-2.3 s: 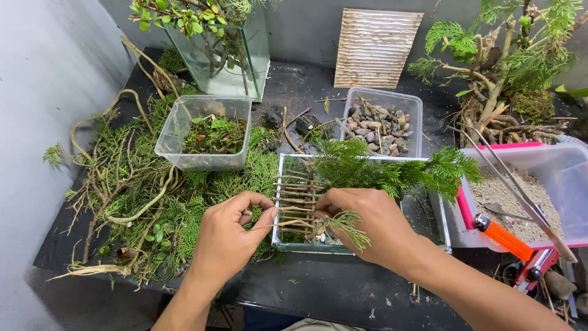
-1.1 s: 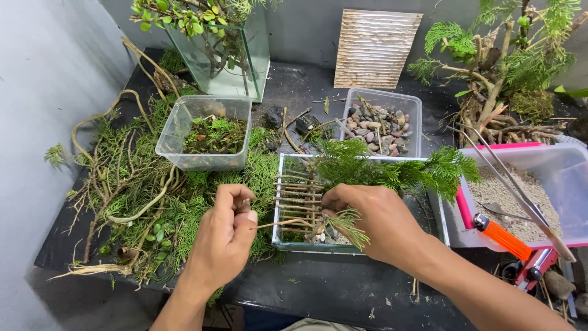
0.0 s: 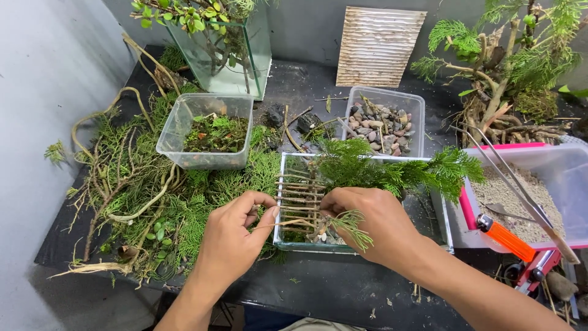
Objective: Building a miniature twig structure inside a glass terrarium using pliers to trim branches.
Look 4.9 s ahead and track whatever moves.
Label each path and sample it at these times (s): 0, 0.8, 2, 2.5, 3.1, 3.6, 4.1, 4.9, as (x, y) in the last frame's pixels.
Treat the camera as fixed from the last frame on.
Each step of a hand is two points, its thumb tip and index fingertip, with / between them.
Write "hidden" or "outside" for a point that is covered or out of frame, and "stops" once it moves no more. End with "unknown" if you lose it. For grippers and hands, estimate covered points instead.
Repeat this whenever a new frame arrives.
left hand: (275, 213)/(272, 208) (272, 220)/(276, 212) (276, 220)/(273, 212) (273, 221)/(274, 209) (271, 230)/(272, 211) (271, 234)/(274, 214) (272, 240)/(272, 213) (273, 239)/(272, 211)
right hand: (336, 227)/(326, 214) (347, 221)/(328, 207) (332, 228)/(318, 216) (332, 230)/(322, 218) (328, 227)/(318, 218) (331, 229)/(325, 218) stops

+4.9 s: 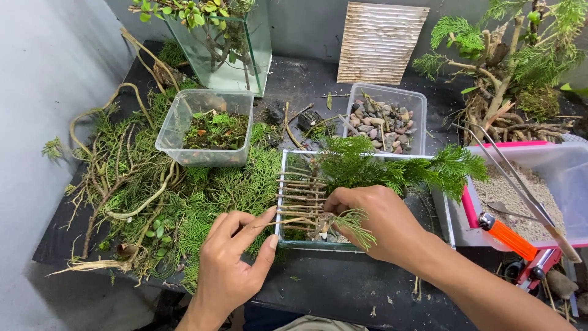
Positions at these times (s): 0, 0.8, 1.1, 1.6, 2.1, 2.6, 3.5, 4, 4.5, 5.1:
large forked conifer branch: (106, 195) (106, 195) (106, 195) (106, 195) (106, 195) (109, 173) (78, 154) (74, 165) (8, 176) (66, 194)
left hand: (274, 237)/(273, 208) (279, 237)/(275, 204) (277, 235)/(276, 203) (277, 235)/(274, 203) (250, 224)/(254, 205) (120, 176)/(119, 168) (94, 166)/(94, 165) (111, 173)/(102, 175) (18, 173)/(20, 179) (50, 202)/(50, 206)
right hand: (335, 227)/(328, 215) (341, 229)/(327, 213) (340, 227)/(325, 213) (336, 226)/(324, 213) (374, 230)/(338, 209) (385, 226)/(342, 207) (353, 214)/(347, 203) (353, 212)/(348, 205) (359, 211)/(351, 203) outside/(573, 271)

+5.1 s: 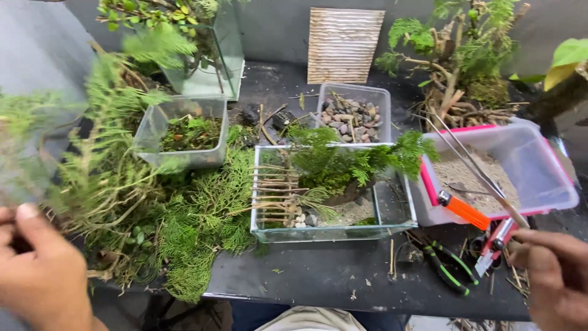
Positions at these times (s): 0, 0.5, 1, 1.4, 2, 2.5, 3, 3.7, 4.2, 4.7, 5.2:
black and green cutting pliers: (441, 257) (441, 257) (443, 259) (446, 258) (515, 247) (477, 214) (473, 204) (459, 174) (384, 128) (208, 104) (196, 93)
large forked conifer branch: (41, 198) (91, 185) (94, 172) (105, 178) (55, 175) (11, 112) (4, 107) outside (71, 72) (61, 78) (52, 94)
left hand: (24, 209)/(24, 214) (60, 184)/(66, 191) (97, 189)/(74, 172) (133, 190)/(104, 178) (97, 170)/(61, 162) (48, 116)/(12, 92) (44, 114)/outside (4, 52)/outside (91, 84)/(56, 11) (89, 93)/(20, 17) (106, 98)/(89, 56)
right hand: (539, 244)/(519, 232) (508, 253)/(513, 264) (438, 283)/(456, 252) (443, 279)/(460, 248) (515, 289)/(502, 237) (484, 249)/(457, 201) (480, 243)/(456, 196) (454, 209)/(443, 197) (384, 155)/(356, 149) (219, 84)/(240, 72) (225, 71)/(232, 66)

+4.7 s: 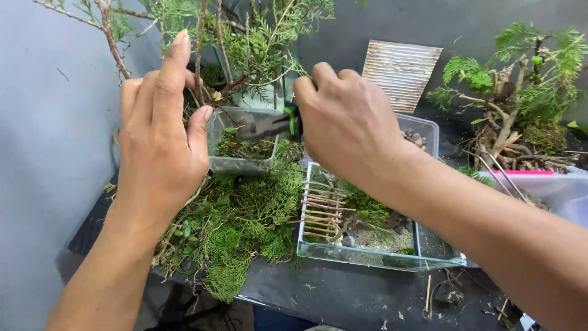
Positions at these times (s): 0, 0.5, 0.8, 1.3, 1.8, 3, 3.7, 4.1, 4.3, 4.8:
black and green cutting pliers: (285, 122) (278, 111) (270, 118) (258, 141) (437, 104) (464, 50) (433, 52) (427, 78) (408, 113) (396, 113)
large forked conifer branch: (213, 96) (227, 108) (232, 107) (202, 106) (331, 79) (373, 90) (361, 104) (360, 88) stops
left hand: (199, 104)/(179, 44) (216, 110)/(221, 78) (212, 117)/(229, 86) (186, 113)/(190, 83) (289, 99)/(330, 81) (355, 97)/(377, 88) (373, 99)/(373, 96) (362, 89)/(368, 71) (367, 85)/(368, 69) (377, 85)/(368, 73)
right hand: (299, 106)/(318, 98) (306, 95)/(313, 92) (295, 95)/(303, 107) (267, 120)/(291, 114) (430, 115)/(418, 66) (424, 61)/(435, 78) (412, 62)/(410, 79) (431, 117)/(431, 90) (425, 140)/(427, 116) (418, 140)/(419, 112)

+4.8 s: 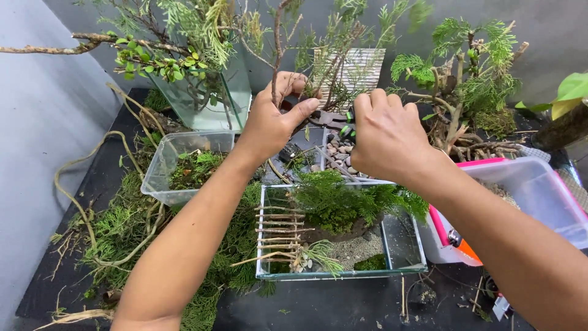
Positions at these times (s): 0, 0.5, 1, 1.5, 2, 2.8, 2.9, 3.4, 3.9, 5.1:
black and green cutting pliers: (344, 123) (333, 128) (329, 130) (324, 130) (351, 120) (335, 122) (333, 123) (324, 129) (384, 131) (510, 171)
large forked conifer branch: (301, 103) (306, 105) (298, 106) (295, 96) (284, 97) (302, 99) (302, 99) (292, 96) (247, 132) (106, 212)
left hand: (315, 101)/(306, 88) (314, 113)/(313, 92) (308, 111)/(314, 99) (305, 102)/(310, 103) (291, 95)/(303, 85) (314, 116)/(328, 106) (313, 116)/(325, 109) (297, 107)/(308, 105) (244, 152)/(260, 150) (134, 214)/(94, 204)
right hand: (368, 148)/(366, 119) (354, 146)/(356, 123) (346, 152)/(353, 137) (348, 149)/(346, 133) (372, 145)/(379, 124) (349, 143)/(364, 138) (353, 143)/(362, 137) (344, 149)/(349, 144) (401, 152)/(404, 150) (498, 190)/(510, 189)

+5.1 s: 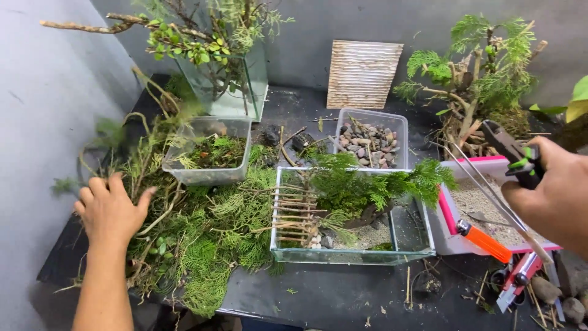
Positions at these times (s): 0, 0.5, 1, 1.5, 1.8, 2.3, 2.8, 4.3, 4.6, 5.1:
black and green cutting pliers: (520, 161) (556, 196) (455, 315) (439, 296) (438, 295) (435, 293) stops
large forked conifer branch: (133, 179) (128, 194) stops
long bare brown twig: hidden hidden (208, 178) (247, 195) (274, 207) (361, 284) (377, 260) (338, 223) (326, 226) (308, 228)
thin curved brown twig: hidden hidden hidden (224, 200) (261, 216) (338, 297) (310, 296) (311, 290) stops
left hand: (153, 189)/(116, 178) (62, 200)/(63, 172) (192, 208)/(192, 187) (211, 224)/(204, 206) (243, 235)/(244, 220) (307, 298)/(316, 295) (295, 295)/(294, 288) (296, 293)/(290, 290) (267, 235)/(263, 230) (276, 229)/(270, 231)
right hand: (507, 178)/(519, 178) (541, 209)/(555, 188) outside/(469, 316) (444, 311)/(444, 281) (447, 310)/(444, 275) (393, 306)/(404, 263) (418, 271)/(412, 258) (377, 232)/(341, 217) (382, 236)/(337, 220) (382, 237)/(335, 226)

